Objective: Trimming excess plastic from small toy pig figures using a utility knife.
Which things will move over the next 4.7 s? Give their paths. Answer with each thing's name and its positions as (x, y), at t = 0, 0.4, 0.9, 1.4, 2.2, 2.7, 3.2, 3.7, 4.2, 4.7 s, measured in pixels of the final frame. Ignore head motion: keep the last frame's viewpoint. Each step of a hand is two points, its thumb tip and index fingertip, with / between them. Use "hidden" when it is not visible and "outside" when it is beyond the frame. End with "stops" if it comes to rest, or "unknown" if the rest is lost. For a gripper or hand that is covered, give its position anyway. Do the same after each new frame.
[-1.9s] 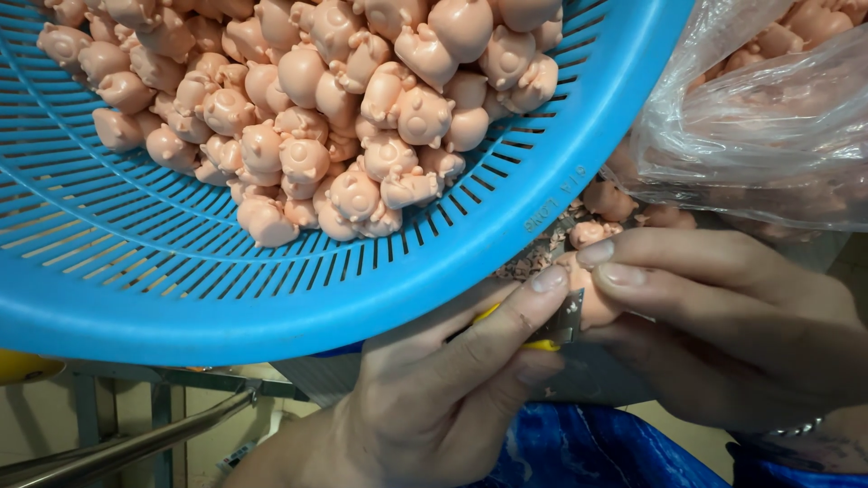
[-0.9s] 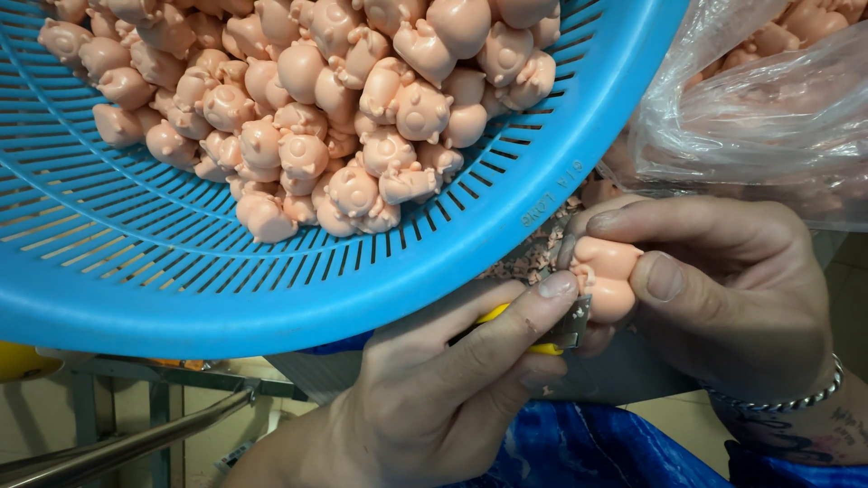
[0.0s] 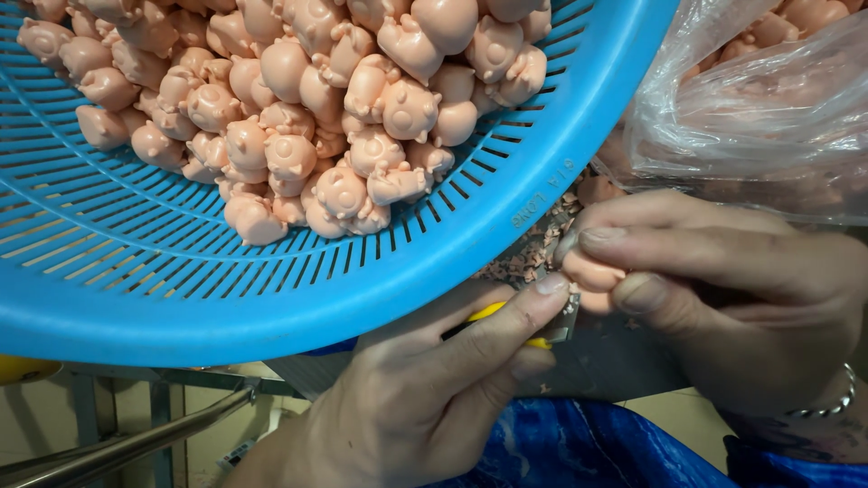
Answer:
yellow utility knife: (538, 325) (537, 313) (524, 320) (520, 325) (527, 321) (533, 327) (534, 328) (532, 330) (526, 323) (542, 333)
pink toy pig figure: (593, 278) (588, 265) (618, 242) (500, 109) stops
pink toy pig figure: hidden hidden hidden hidden hidden (607, 259) (592, 280) (589, 282) (596, 263) (595, 269)
left hand: (543, 353)/(563, 296) (532, 338)/(550, 284) (523, 353)/(537, 281) (519, 351)/(529, 280) (522, 352)/(534, 279) (533, 358)/(541, 280) (547, 359)/(553, 293) (542, 355)/(553, 296) (531, 350)/(540, 288) (556, 362)/(574, 291)
right hand: (620, 300)/(600, 253) (609, 294)/(602, 236) (669, 264)/(641, 162) (576, 291)/(551, 236) (615, 253)/(589, 208) (626, 288)/(604, 218) (592, 326)/(597, 246) (583, 312)/(597, 255) (628, 290)/(620, 222) (623, 303)/(589, 217)

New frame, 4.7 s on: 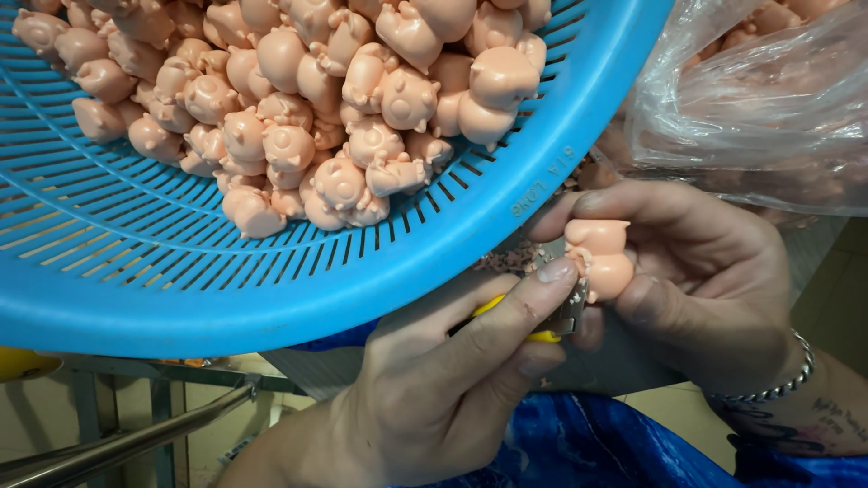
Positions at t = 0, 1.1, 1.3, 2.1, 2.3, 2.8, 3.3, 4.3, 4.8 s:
yellow utility knife: (545, 320) (543, 315) (543, 313) (535, 305) (542, 307) (538, 318) stops
pink toy pig figure: (598, 258) (593, 267) (596, 266) (608, 255) (629, 241) (550, 16) stops
pink toy pig figure: hidden hidden hidden hidden hidden (648, 254) (595, 256) (588, 265) (590, 280)
left hand: (560, 349)/(578, 277) (541, 337)/(566, 287) (544, 337)/(565, 285) (530, 334)/(548, 269) (533, 343)/(551, 271) (539, 353)/(548, 277) (537, 347)/(543, 267) (543, 340)/(553, 280) (545, 342)/(555, 282)
right hand: (626, 292)/(591, 207) (602, 309)/(589, 218) (597, 297)/(588, 226) (627, 290)/(602, 200) (650, 286)/(618, 182) (658, 326)/(612, 278) (612, 315)/(605, 220) (589, 311)/(590, 227) (600, 325)/(603, 251)

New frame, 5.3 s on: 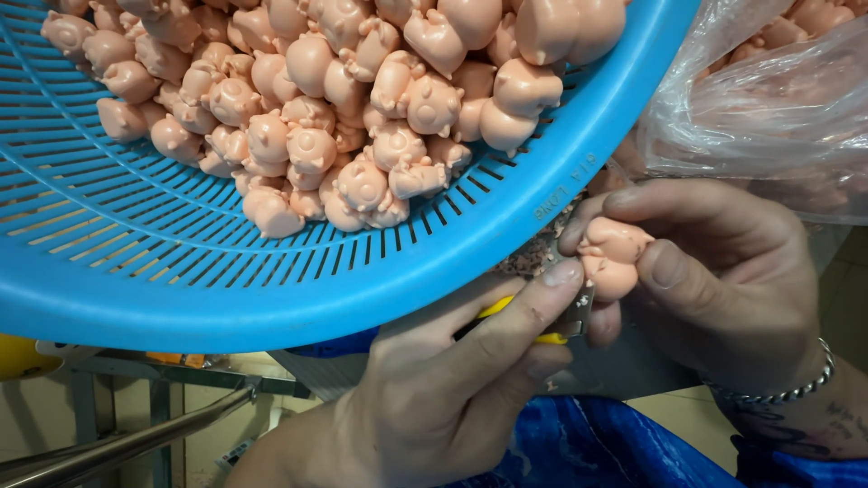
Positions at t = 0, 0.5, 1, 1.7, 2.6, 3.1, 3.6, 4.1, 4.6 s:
yellow utility knife: (553, 321) (554, 324) (553, 326) (547, 325) (541, 319) (551, 365) (544, 363) (551, 330) (560, 324)
pink toy pig figure: (612, 258) (605, 271) (601, 276) (620, 268) (451, 158) stops
pink toy pig figure: hidden hidden hidden hidden hidden (615, 281) (604, 283) (624, 256) (612, 266)
left hand: (565, 346)/(585, 281) (565, 344)/(590, 285) (556, 350)/(582, 292) (547, 348)/(565, 292) (554, 346)/(547, 266) (555, 406)/(580, 300) (538, 404)/(571, 306) (565, 359)/(561, 266) (569, 350)/(571, 281)
right hand: (653, 268)/(619, 207) (648, 277)/(605, 223) (630, 284)/(602, 237) (661, 268)/(619, 220) (637, 307)/(610, 264) (659, 263)/(602, 222) (639, 299)/(599, 206) (649, 300)/(597, 211) (614, 315)/(621, 246)

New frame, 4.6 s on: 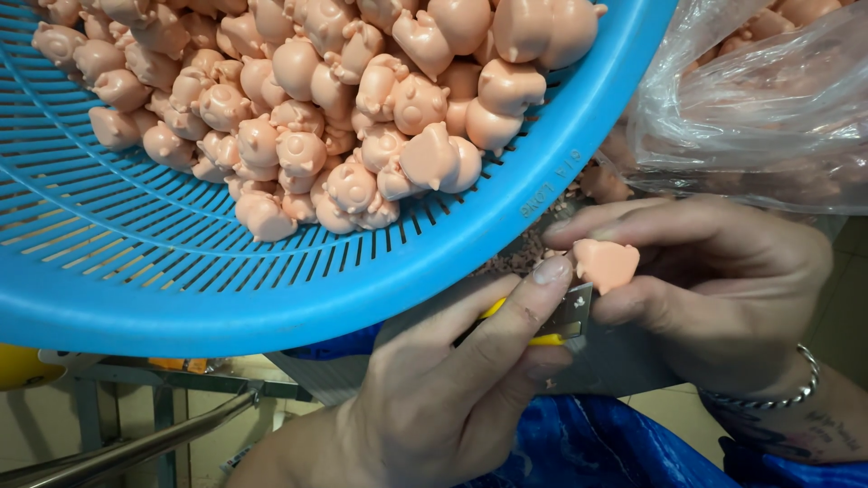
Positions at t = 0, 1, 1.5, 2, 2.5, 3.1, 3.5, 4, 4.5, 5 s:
yellow utility knife: (551, 323) (544, 321) (550, 329) (552, 327) (551, 327) (544, 325) (541, 325) (521, 322) (533, 318) (546, 314)
pink toy pig figure: (605, 264) (607, 266) (601, 261) (600, 264) (601, 270) (604, 274) (608, 258) (379, 128) (291, 232) (291, 232)
pink toy pig figure: hidden hidden hidden hidden hidden hidden hidden hidden (597, 245) (603, 266)
left hand: (561, 348)/(560, 280) (549, 351)/(557, 282) (563, 358)/(570, 284) (562, 352)/(573, 289) (558, 349)/(574, 290) (549, 350)/(568, 294) (543, 350)/(556, 290) (528, 346)/(532, 279) (539, 345)/(547, 280) (551, 340)/(563, 276)
right hand: (607, 313)/(614, 244) (632, 309)/(621, 225) (645, 290)/(599, 213) (640, 289)/(598, 215) (617, 300)/(604, 223) (616, 312)/(612, 241) (631, 289)/(609, 204) (604, 290)/(583, 234) (605, 281)/(565, 226) (585, 314)/(599, 235)

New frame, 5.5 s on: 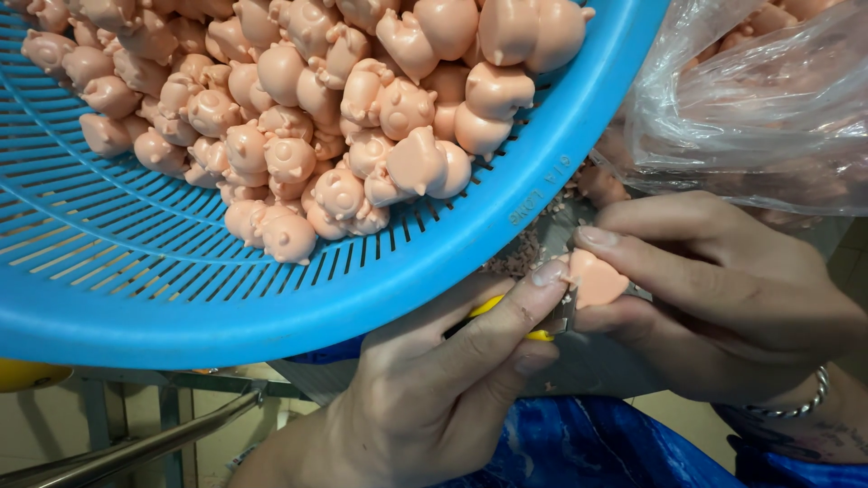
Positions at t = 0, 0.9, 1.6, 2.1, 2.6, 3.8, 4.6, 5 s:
pink toy pig figure: (595, 278) (593, 252) (593, 270) (588, 271) (609, 254) (172, 32) stops
left hand: (547, 339)/(564, 285) (551, 331)/(568, 273) (549, 342)/(573, 289) (540, 340)/(561, 289) (529, 336)/(541, 279) (543, 338)/(556, 280) (547, 337)/(559, 278) (550, 332)/(556, 277)
right hand: (587, 316)/(596, 249) (620, 286)/(588, 205) (606, 307)/(598, 220) (585, 319)/(587, 239) (621, 286)/(615, 197) (619, 292)/(597, 232) (589, 293)/(600, 214) (589, 304)/(605, 225)

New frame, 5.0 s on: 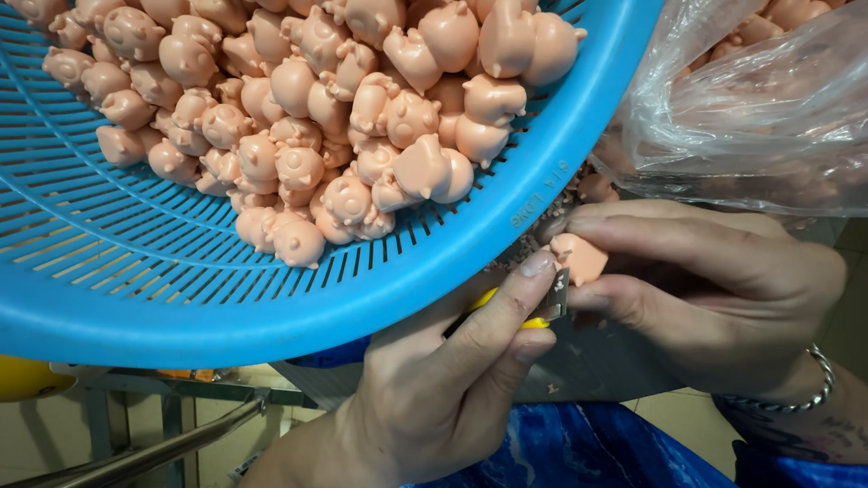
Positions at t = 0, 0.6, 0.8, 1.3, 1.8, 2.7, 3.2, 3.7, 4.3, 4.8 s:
yellow utility knife: (537, 308) (531, 312) (528, 313) (536, 321) (538, 326) (537, 322) (533, 345) (492, 338) (515, 324) (533, 316)
pink toy pig figure: (579, 258) (574, 273) (578, 267) (586, 267) (587, 279) (589, 274) (629, 259) (301, 68) (210, 74) (210, 74)
left hand: (544, 331)/(548, 278) (541, 337)/(549, 284) (534, 335)/(543, 284) (546, 340)/(566, 286) (543, 342)/(573, 294) (535, 345)/(557, 295) (539, 380)/(537, 290) (518, 369)/(513, 282) (532, 353)/(528, 258) (541, 347)/(546, 280)
right hand: (583, 306)/(597, 229) (575, 317)/(588, 249) (578, 306)/(589, 233) (624, 268)/(580, 220) (620, 282)/(576, 232) (611, 292)/(587, 239) (668, 256)/(619, 199) (649, 189)/(625, 142) (598, 306)/(583, 229) (588, 320)/(595, 239)

